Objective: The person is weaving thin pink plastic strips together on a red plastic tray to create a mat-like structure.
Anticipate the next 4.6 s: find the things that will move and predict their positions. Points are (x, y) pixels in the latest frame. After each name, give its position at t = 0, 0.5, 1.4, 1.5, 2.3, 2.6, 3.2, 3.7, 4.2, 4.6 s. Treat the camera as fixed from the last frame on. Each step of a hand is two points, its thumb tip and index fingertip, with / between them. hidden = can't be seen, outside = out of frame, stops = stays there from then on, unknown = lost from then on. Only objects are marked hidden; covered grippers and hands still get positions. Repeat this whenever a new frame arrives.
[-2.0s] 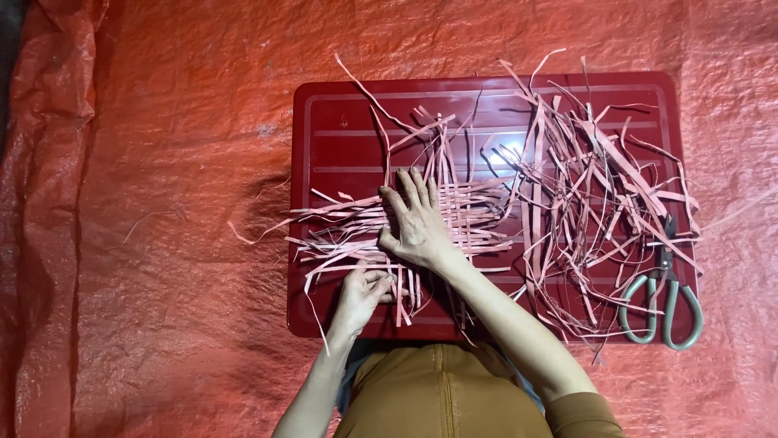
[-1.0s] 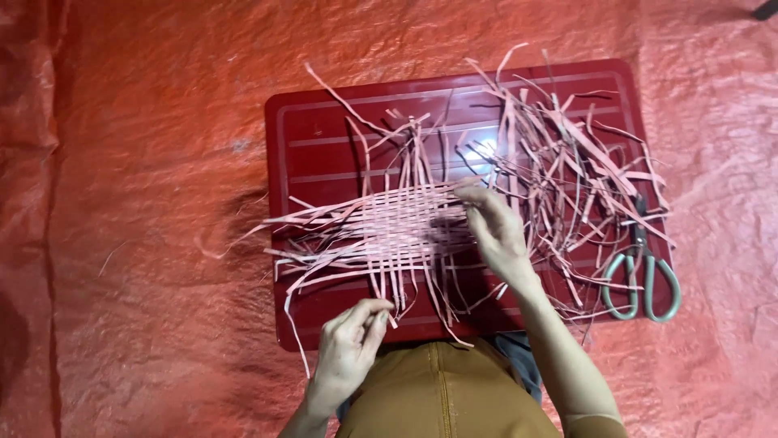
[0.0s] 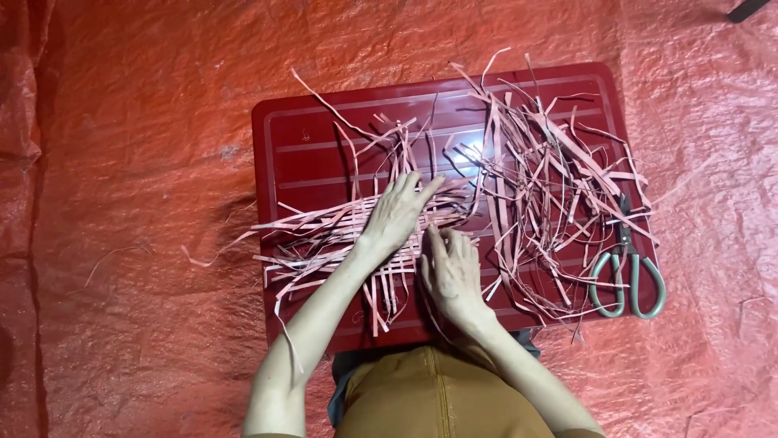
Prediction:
left hand: (414, 203)/(440, 182) (416, 199)/(433, 183) (418, 199)/(429, 183) (418, 198)/(430, 184) (427, 199)/(431, 181) (431, 202)/(430, 184) (418, 255)/(429, 215) (383, 280)/(383, 259) stops
right hand: (425, 259)/(430, 229) (420, 268)/(426, 245) (428, 241)/(435, 209) (428, 238)/(433, 207) (434, 239)/(434, 214) (449, 234)/(433, 209) (441, 285)/(431, 257) (445, 276)/(438, 260) (441, 272)/(432, 257) (495, 271)/(484, 254)

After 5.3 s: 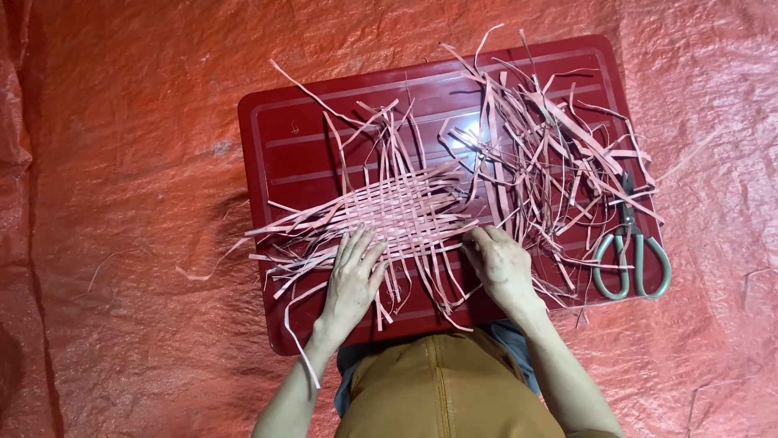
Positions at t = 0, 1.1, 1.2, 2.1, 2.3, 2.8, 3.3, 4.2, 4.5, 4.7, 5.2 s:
woven pink strip mat: (389, 219) (385, 215) (383, 216) (383, 215) (382, 216) (383, 218) (383, 222) (380, 238) stops
left hand: (387, 264)/(386, 246) (385, 226)/(375, 193) (385, 228)/(373, 193) (383, 223)/(372, 190) (384, 223)/(371, 191) (383, 222)/(371, 190) (376, 219)/(368, 192) (393, 278)/(387, 246) stops
right hand: (466, 253)/(467, 245) (390, 224)/(403, 183) (388, 226)/(401, 184) (386, 225)/(399, 183) (386, 226)/(399, 183) (388, 227)/(399, 185) (407, 211)/(410, 170) (438, 271)/(416, 237) (441, 262)/(417, 237) (446, 263)/(419, 236) (450, 265)/(419, 236)

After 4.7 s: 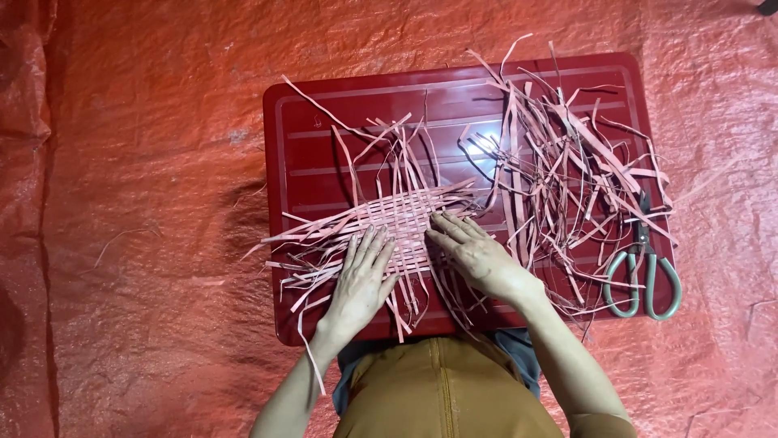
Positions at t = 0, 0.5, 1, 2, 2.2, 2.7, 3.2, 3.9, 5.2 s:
left hand: (400, 278)/(392, 246) (400, 278)/(395, 246) (397, 276)/(393, 246) (429, 254)/(416, 215) (428, 256)/(418, 214) (459, 283)/(459, 272) (462, 292)/(464, 282) (445, 287)/(450, 275) (467, 288)/(472, 270)
right hand: (455, 264)/(430, 234) (458, 266)/(431, 234) (458, 256)/(430, 236) (456, 256)/(431, 235) (487, 255)/(457, 226) (558, 178)/(580, 178) (553, 165)/(574, 166) (563, 170)/(570, 149) (578, 251)/(566, 233)

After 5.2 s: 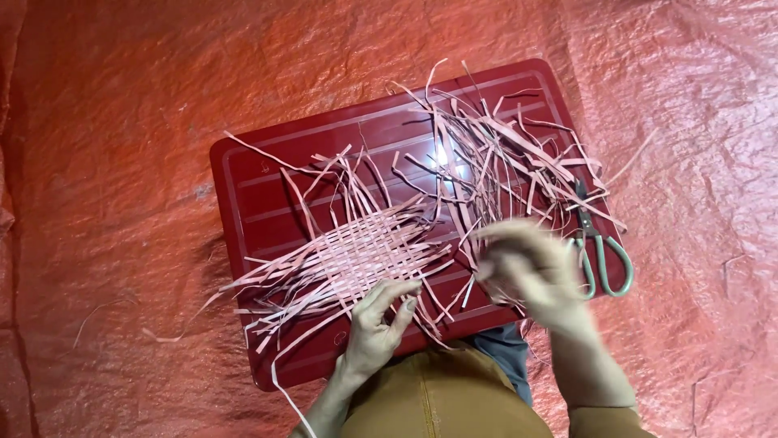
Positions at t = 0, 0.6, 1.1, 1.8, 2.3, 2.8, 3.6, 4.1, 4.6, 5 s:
long pink plastic strip: hidden hidden hidden hidden hidden hidden hidden (519, 155) (522, 164) (570, 129)
left hand: (415, 303)/(417, 285) (342, 260)/(359, 239) (311, 270)/(319, 252) (392, 294)/(398, 276) (376, 304)/(383, 289) (373, 309)/(378, 292) (469, 270)/(482, 256) (511, 186)/(509, 180) (534, 167)/(535, 160) (574, 145)/(575, 131)
right hand: (497, 251)/(480, 237) (401, 299)/(378, 278) (432, 260)/(421, 255) (522, 209)/(528, 191) (482, 200)/(501, 191) (513, 164)/(512, 170) (513, 174)/(511, 168) (521, 166)/(515, 161) (536, 167)/(519, 156) (544, 172)/(528, 158)

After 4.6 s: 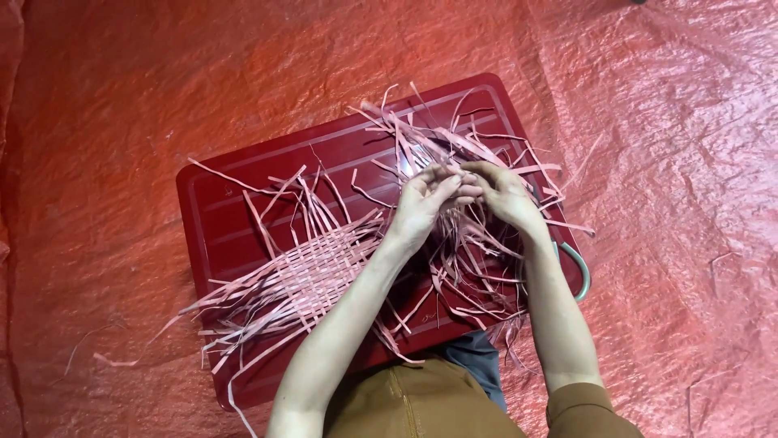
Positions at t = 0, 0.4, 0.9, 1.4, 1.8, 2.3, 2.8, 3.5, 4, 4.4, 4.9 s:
long pink plastic strip: (457, 174) (484, 140) (496, 149) (166, 192) (222, 208) (255, 235) (266, 246) (265, 241) (277, 222) (268, 221) (222, 243)
left hand: (462, 176)/(465, 170) (488, 155)/(490, 142) (502, 166)/(507, 146) (159, 195)/(163, 177) (230, 209)/(239, 197) (305, 216)/(316, 213) (311, 206)/(318, 199) (312, 206)/(325, 199) (320, 195)/(333, 187) (304, 194)/(321, 185) (266, 223)/(273, 230)
right hand: (473, 176)/(458, 166) (482, 180)/(468, 167) (452, 212)/(447, 182) (456, 187)/(452, 167) (314, 258)/(301, 243) (336, 239)/(329, 241) (340, 231)/(334, 237) (326, 247)/(321, 254) (325, 248)/(324, 249) (333, 233)/(322, 223) (325, 221)/(322, 190)

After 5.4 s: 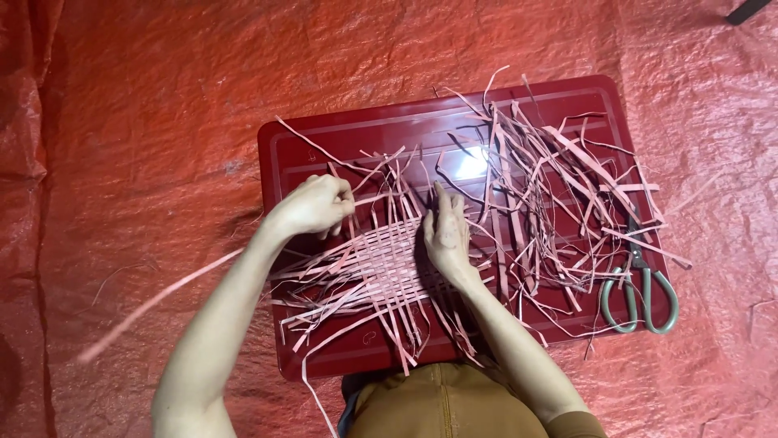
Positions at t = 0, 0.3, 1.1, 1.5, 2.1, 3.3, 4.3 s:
long pink plastic strip: (287, 229) (307, 230) (320, 254) (321, 251) (322, 246) (465, 185) (494, 173)
left hand: (348, 211)/(349, 220) (369, 210)/(376, 214) (389, 222)/(399, 220) (390, 223)/(394, 221) (386, 218)/(389, 220) (428, 243)/(432, 240) (394, 186)/(391, 188)
right hand: (429, 217)/(433, 188) (433, 220)/(432, 201) (469, 213)/(463, 199) (481, 215)/(465, 203) (427, 217)/(410, 205) (418, 212)/(412, 209) (419, 209)/(415, 207)

